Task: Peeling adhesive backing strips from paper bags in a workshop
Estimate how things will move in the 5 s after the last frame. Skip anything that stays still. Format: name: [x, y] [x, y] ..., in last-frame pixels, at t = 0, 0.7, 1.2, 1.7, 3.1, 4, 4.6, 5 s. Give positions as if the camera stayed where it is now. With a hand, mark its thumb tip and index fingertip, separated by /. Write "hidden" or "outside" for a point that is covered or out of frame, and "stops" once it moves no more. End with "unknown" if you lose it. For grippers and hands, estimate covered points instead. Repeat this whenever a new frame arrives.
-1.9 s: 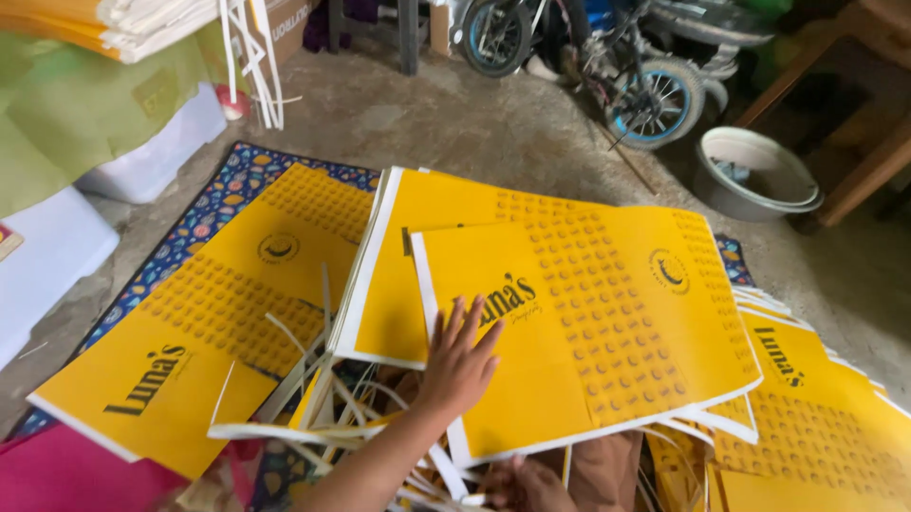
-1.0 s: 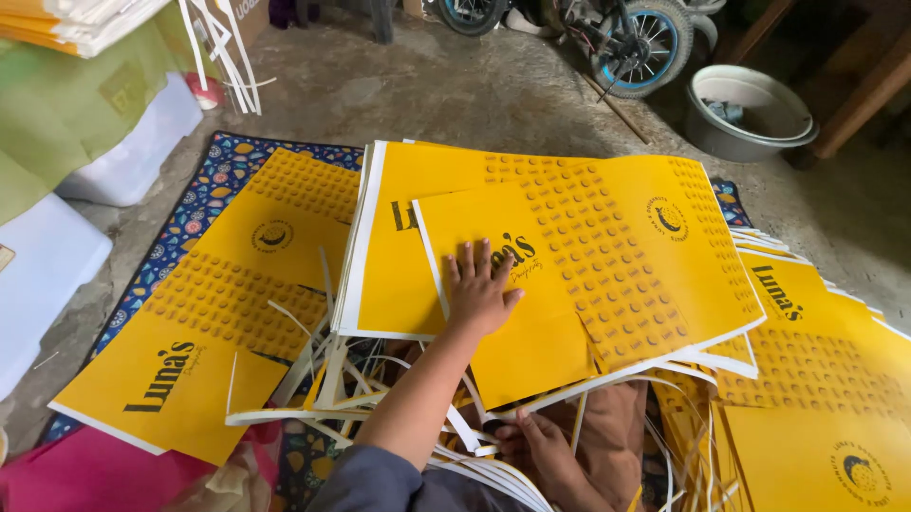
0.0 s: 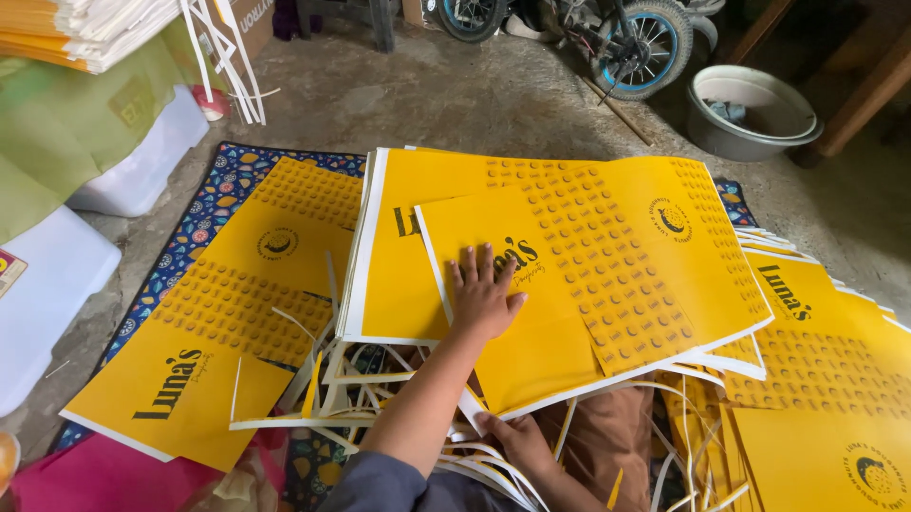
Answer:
yellow Luna's printed paper sheet: [591, 287] [594, 291] [599, 293] [601, 317] stops
long white paper edge strip: [619, 378] [630, 382] [632, 399] [627, 440] [619, 432] [623, 436] [625, 438] [637, 445]
left hand: [526, 292]/[513, 256] [521, 298]/[511, 261] [506, 303]/[503, 265] [520, 291]/[497, 260] stops
right hand: [481, 413]/[475, 414] [546, 392]/[544, 395] [578, 394]/[576, 388] [532, 408]/[516, 425] [578, 414]/[564, 421] [586, 433]/[589, 451] [609, 421]/[598, 420] [607, 434]/[589, 439]

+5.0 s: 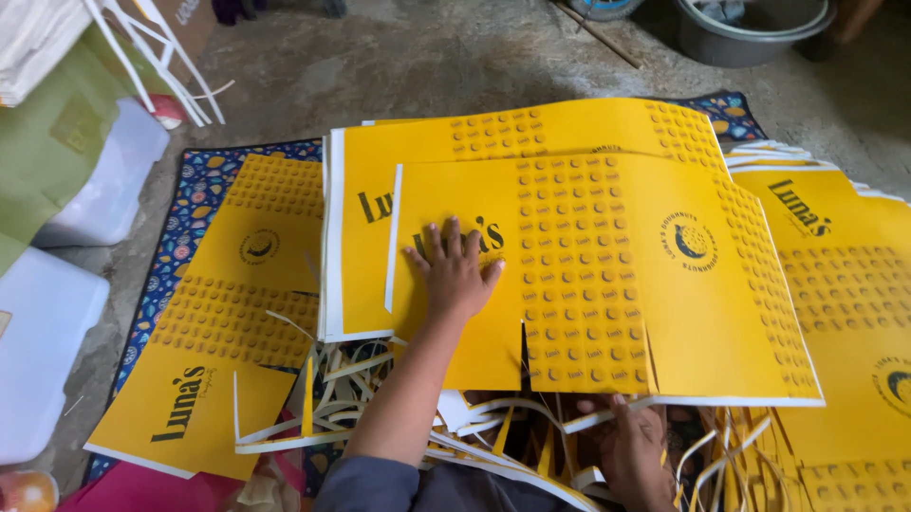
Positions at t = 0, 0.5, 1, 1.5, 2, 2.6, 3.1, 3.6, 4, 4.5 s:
yellow Luna's printed paper sheet: [601, 276] [595, 280] [565, 275] [565, 278] [569, 276] [569, 279] [569, 279] [536, 274] [494, 254] [478, 247]
long white paper edge strip: [648, 402] [645, 411] [614, 416] [612, 426] [622, 418] [624, 420] [624, 423] [588, 427] [564, 413] [549, 418]
left hand: [500, 257]/[474, 230] [492, 264]/[469, 232] [587, 300]/[573, 252] [585, 303]/[573, 254] [585, 302]/[572, 254] [584, 303]/[571, 253] [584, 305]/[571, 255] [546, 296]/[539, 249] [554, 293]/[543, 249] [585, 315]/[570, 261]
right hand: [615, 395]/[598, 402] [672, 402]/[667, 409] [597, 402]/[587, 414] [590, 416]/[578, 412] [566, 404]/[560, 429] [578, 403]/[566, 413] [613, 412]/[597, 419] [651, 430]/[635, 435] [607, 419]/[594, 427] [606, 416]/[587, 415]

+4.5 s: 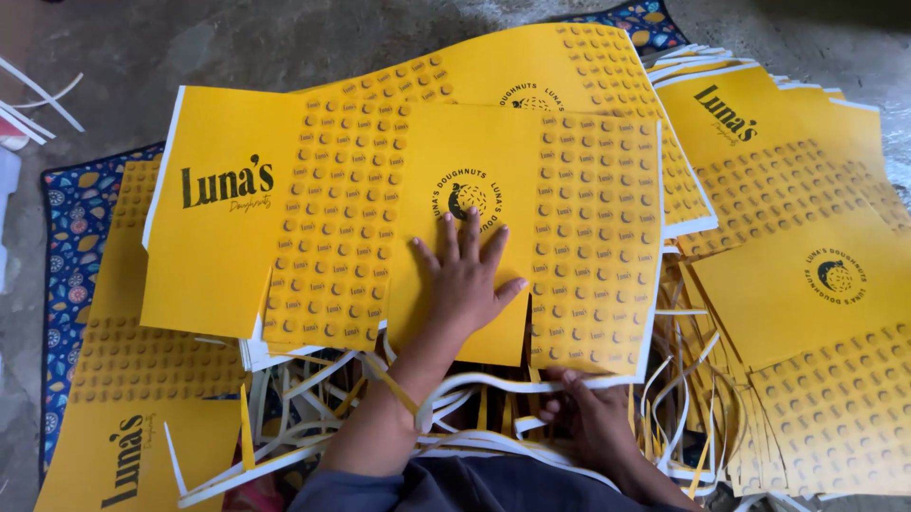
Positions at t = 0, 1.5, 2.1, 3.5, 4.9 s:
yellow Luna's printed paper sheet: [403, 228] [414, 214] [444, 187] [443, 182] [445, 179]
long white paper edge strip: [512, 385] [521, 416] [454, 342] [451, 336] [455, 343]
left hand: [527, 280]/[503, 224] [511, 279]/[504, 225] [506, 267]/[487, 217] [505, 267]/[487, 218] [502, 261]/[486, 214]
right hand: [567, 373]/[549, 373] [626, 360]/[624, 359] [536, 386]/[528, 387] [520, 401]/[515, 409] [531, 385]/[527, 402]

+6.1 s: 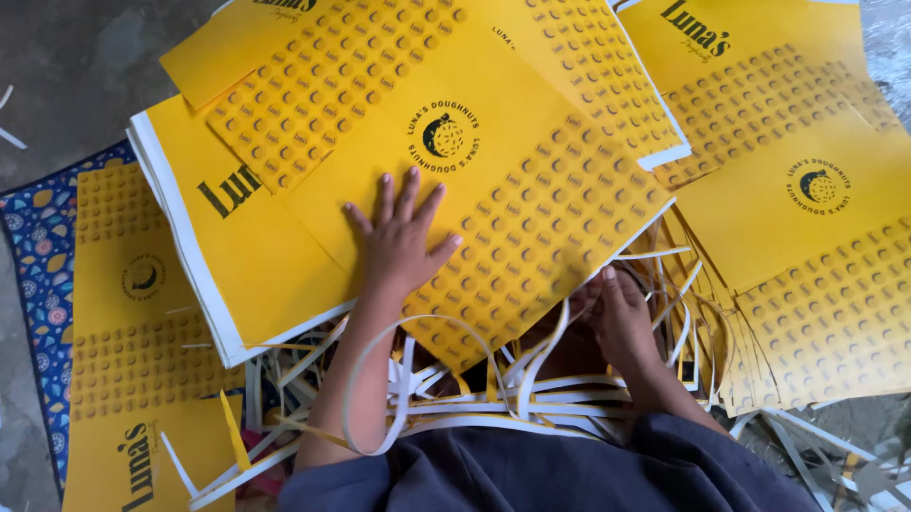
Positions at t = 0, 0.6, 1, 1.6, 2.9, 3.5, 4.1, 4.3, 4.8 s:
yellow Luna's printed paper sheet: [406, 142] [407, 143] [409, 139] [411, 134] [354, 167] [365, 164] stops
long white paper edge strip: [448, 320] [466, 345] [474, 350] [484, 365] [508, 387] [509, 375] [511, 362] [523, 361] [541, 373]
left hand: [455, 235]/[442, 186] [450, 247]/[437, 201] [447, 250]/[437, 204] [444, 255]/[437, 205] [435, 240]/[401, 193] [438, 243]/[408, 195] stops
right hand: [603, 266]/[587, 279] [574, 306]/[573, 313] [592, 299]/[590, 314] [638, 271]/[635, 276] [536, 292]/[543, 316] [572, 270]/[566, 288] [612, 271]/[601, 279] [608, 229]/[596, 232] [652, 259]/[633, 269]

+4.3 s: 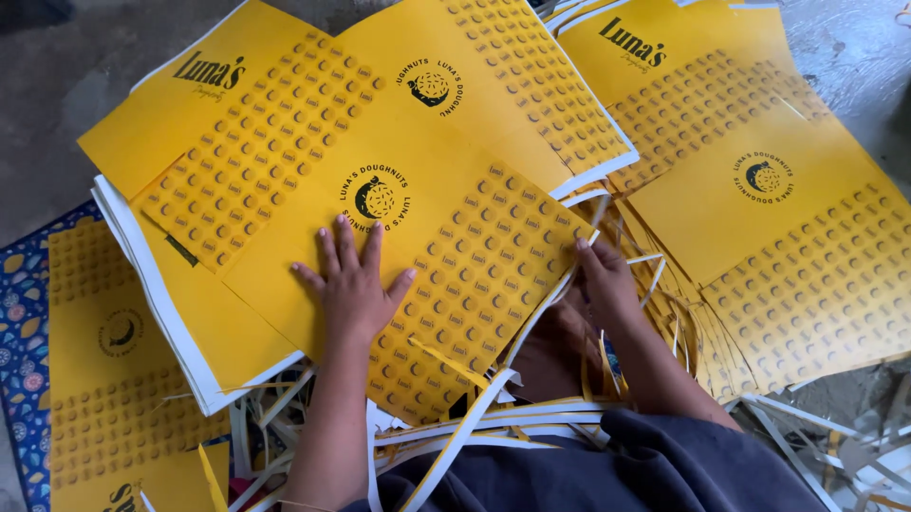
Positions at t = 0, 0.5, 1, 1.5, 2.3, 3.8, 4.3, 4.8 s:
yellow Luna's printed paper sheet: [333, 196] [334, 199] [331, 197] [338, 206] [303, 192] [640, 195] [828, 185] [544, 139]
long white paper edge strip: [503, 375] [523, 385] [506, 377] [522, 384] [462, 465] hidden hidden hidden
left hand: [408, 267]/[376, 224] [408, 267]/[375, 223] [407, 265]/[373, 222] [405, 268]/[373, 225] [382, 225]/[342, 196] [583, 338]/[591, 309] [501, 308]/[501, 282] [395, 315]/[383, 293]
right hand: [569, 238]/[559, 241] [616, 263]/[600, 274] [580, 254]/[569, 262] [587, 247]/[587, 261] [473, 419]/[436, 412] [786, 346]/[797, 343] [779, 376]/[793, 377] [769, 347]/[817, 347]

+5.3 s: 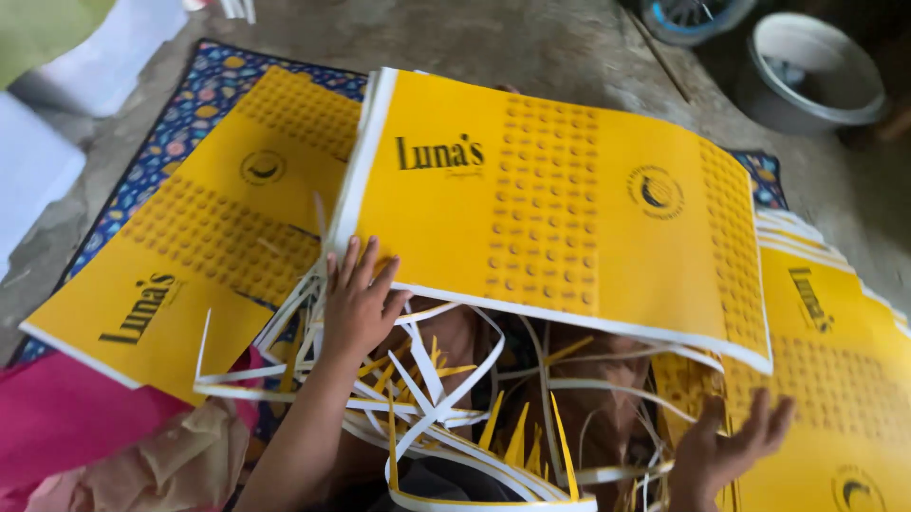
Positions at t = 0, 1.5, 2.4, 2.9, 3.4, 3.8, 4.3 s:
yellow Luna's printed paper sheet: [569, 210] [558, 199] [559, 226] [566, 201] [581, 199] [580, 196] [595, 196]
left hand: [411, 292]/[398, 258] [414, 294]/[396, 254] [426, 326]/[416, 313] [469, 328]/[472, 348] [412, 273]/[414, 289] [388, 256]/[397, 272] [394, 263]/[391, 252]
right hand: [718, 398]/[765, 391] [507, 291]/[503, 281] [642, 301]/[631, 293] [525, 300]/[525, 264] [518, 284]/[526, 248] [517, 284]/[526, 248] [520, 272]/[534, 239]

